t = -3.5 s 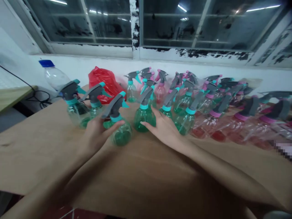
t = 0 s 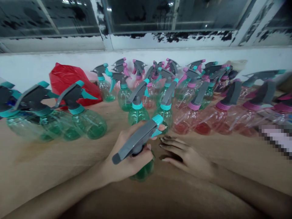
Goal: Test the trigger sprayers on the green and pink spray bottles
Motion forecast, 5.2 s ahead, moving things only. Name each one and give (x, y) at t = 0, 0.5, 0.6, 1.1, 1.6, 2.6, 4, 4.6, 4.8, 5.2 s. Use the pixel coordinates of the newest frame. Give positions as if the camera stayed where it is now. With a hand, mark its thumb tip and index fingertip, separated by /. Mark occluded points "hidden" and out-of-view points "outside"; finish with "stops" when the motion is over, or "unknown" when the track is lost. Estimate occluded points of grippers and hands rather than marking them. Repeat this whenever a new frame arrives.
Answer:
left hand: (150, 148)/(159, 134) (148, 149)/(163, 132) (149, 149)/(163, 134) (149, 143)/(157, 133) (146, 141)/(154, 130) (146, 145)/(154, 130) (144, 143)/(146, 142) (146, 143)/(155, 127) (146, 144)/(158, 133) (146, 145)/(160, 131)

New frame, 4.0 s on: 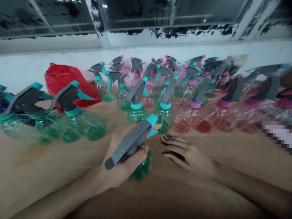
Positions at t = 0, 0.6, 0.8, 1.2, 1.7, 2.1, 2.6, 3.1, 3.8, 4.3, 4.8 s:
left hand: (144, 145)/(146, 143) (146, 144)/(155, 128) (146, 145)/(158, 134) (146, 146)/(160, 131) (146, 144)/(158, 133) (146, 143)/(150, 138) (148, 142)/(154, 132) (147, 142)/(156, 132) (147, 142)/(155, 136) (148, 141)/(152, 131) unknown

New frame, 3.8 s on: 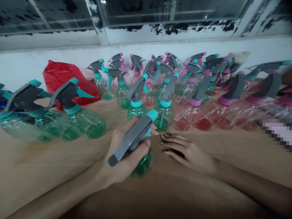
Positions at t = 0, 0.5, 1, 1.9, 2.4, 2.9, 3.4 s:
green spray bottle with grey and teal trigger: (137, 150) (137, 149) hidden hidden (108, 120) (110, 116) (110, 113)
green spray bottle with grey and teal trigger: (136, 108) (136, 108) (136, 108) (136, 108) (133, 112) (132, 121) (138, 157)
right hand: (169, 154)/(161, 149) (169, 154)/(161, 149) (169, 154)/(161, 149) (153, 136)/(150, 124) (130, 118)/(143, 102) (131, 128)/(145, 115) (133, 165)/(151, 143)

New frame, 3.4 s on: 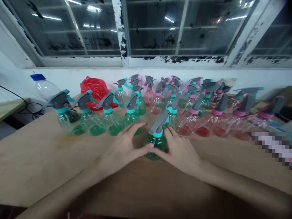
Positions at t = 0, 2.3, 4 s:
green spray bottle with grey and teal trigger: (157, 139) hidden (159, 133)
right hand: (151, 148)/(162, 137) (171, 151)/(165, 142) (171, 150)/(165, 141)

